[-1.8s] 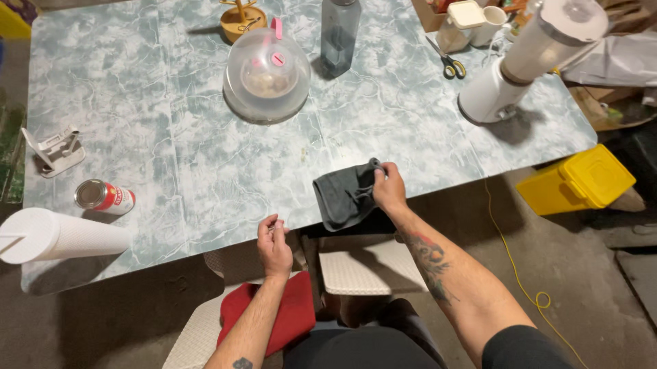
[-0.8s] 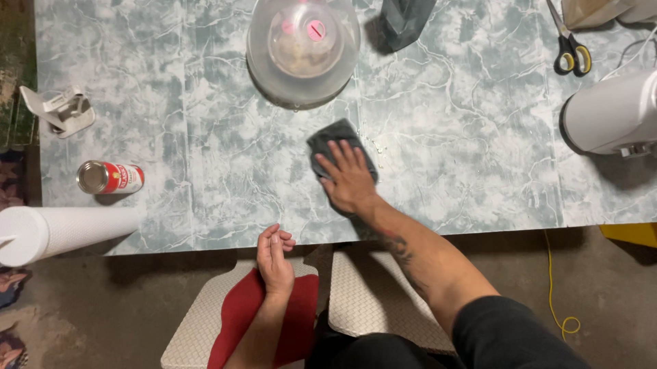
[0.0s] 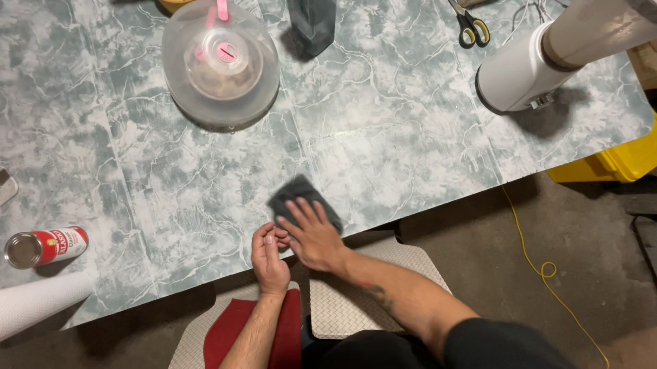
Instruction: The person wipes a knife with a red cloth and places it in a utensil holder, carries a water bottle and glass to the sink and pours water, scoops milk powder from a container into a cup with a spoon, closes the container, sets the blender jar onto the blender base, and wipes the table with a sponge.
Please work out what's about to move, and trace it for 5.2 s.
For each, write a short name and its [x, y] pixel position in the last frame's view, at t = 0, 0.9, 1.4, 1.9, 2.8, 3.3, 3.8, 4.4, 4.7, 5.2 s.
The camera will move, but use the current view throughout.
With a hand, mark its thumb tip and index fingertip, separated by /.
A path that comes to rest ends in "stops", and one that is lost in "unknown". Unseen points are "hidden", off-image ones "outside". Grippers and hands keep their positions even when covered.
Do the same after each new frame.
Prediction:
dark grey cloth: [304, 208] [474, 176] [298, 204] [446, 144] [600, 57] [610, 121] [610, 62] [549, 139] [468, 121] [394, 46]
left hand: [270, 236]/[275, 224] [312, 211]/[319, 203] [273, 225]/[278, 214] [320, 210]/[324, 201] [472, 175]/[468, 167] [496, 164]/[493, 157] [493, 170]/[488, 163] [448, 190]/[443, 182] [408, 196]/[404, 187] [307, 233]/[306, 220]
right hand: [292, 240]/[284, 212] [440, 188]/[457, 165] [286, 241]/[279, 217] [425, 166]/[427, 141] [570, 84]/[571, 56] [578, 140]/[585, 114] [577, 85]/[583, 57] [525, 168]/[530, 140] [447, 147]/[444, 118] [363, 72]/[370, 41]

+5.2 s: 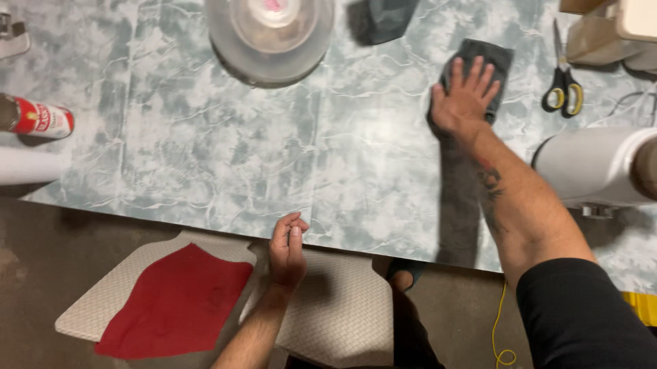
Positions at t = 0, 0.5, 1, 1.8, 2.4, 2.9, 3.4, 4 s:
dark grey cloth: [476, 80] [316, 202] [441, 145] [457, 222] outside [641, 235] [452, 220] [294, 216]
left hand: [295, 229]/[300, 216] [264, 209]/[266, 197] [273, 218]/[268, 201] [379, 243]/[376, 222] [498, 273]/[493, 250] [467, 292]/[458, 266] [371, 334]/[359, 304] outside
right hand: [431, 91]/[454, 61] [304, 235]/[297, 208] [400, 145]/[428, 122] [431, 248]/[434, 221] [624, 238]/[656, 224] [592, 225]/[624, 207] [427, 246]/[432, 211] [303, 220]/[291, 208]

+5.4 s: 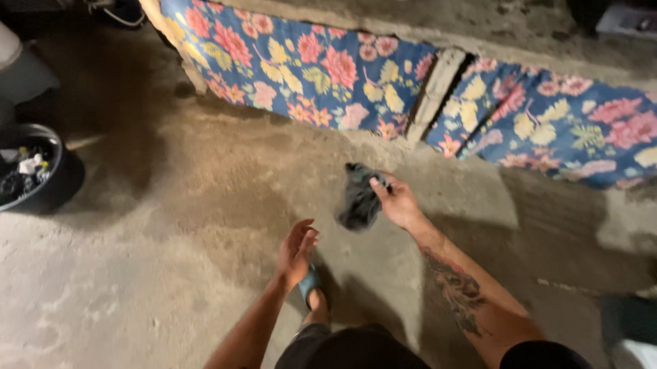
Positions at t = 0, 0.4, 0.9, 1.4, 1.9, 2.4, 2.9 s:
dark grey cloth: [359, 197] [363, 128] [349, 43] outside outside outside outside
left hand: [311, 232]/[312, 221] [336, 133]/[328, 116] [330, 45]/[329, 41] outside outside outside outside
right hand: [373, 182]/[370, 179] [368, 115]/[364, 113] [360, 31]/[355, 29] outside outside outside outside

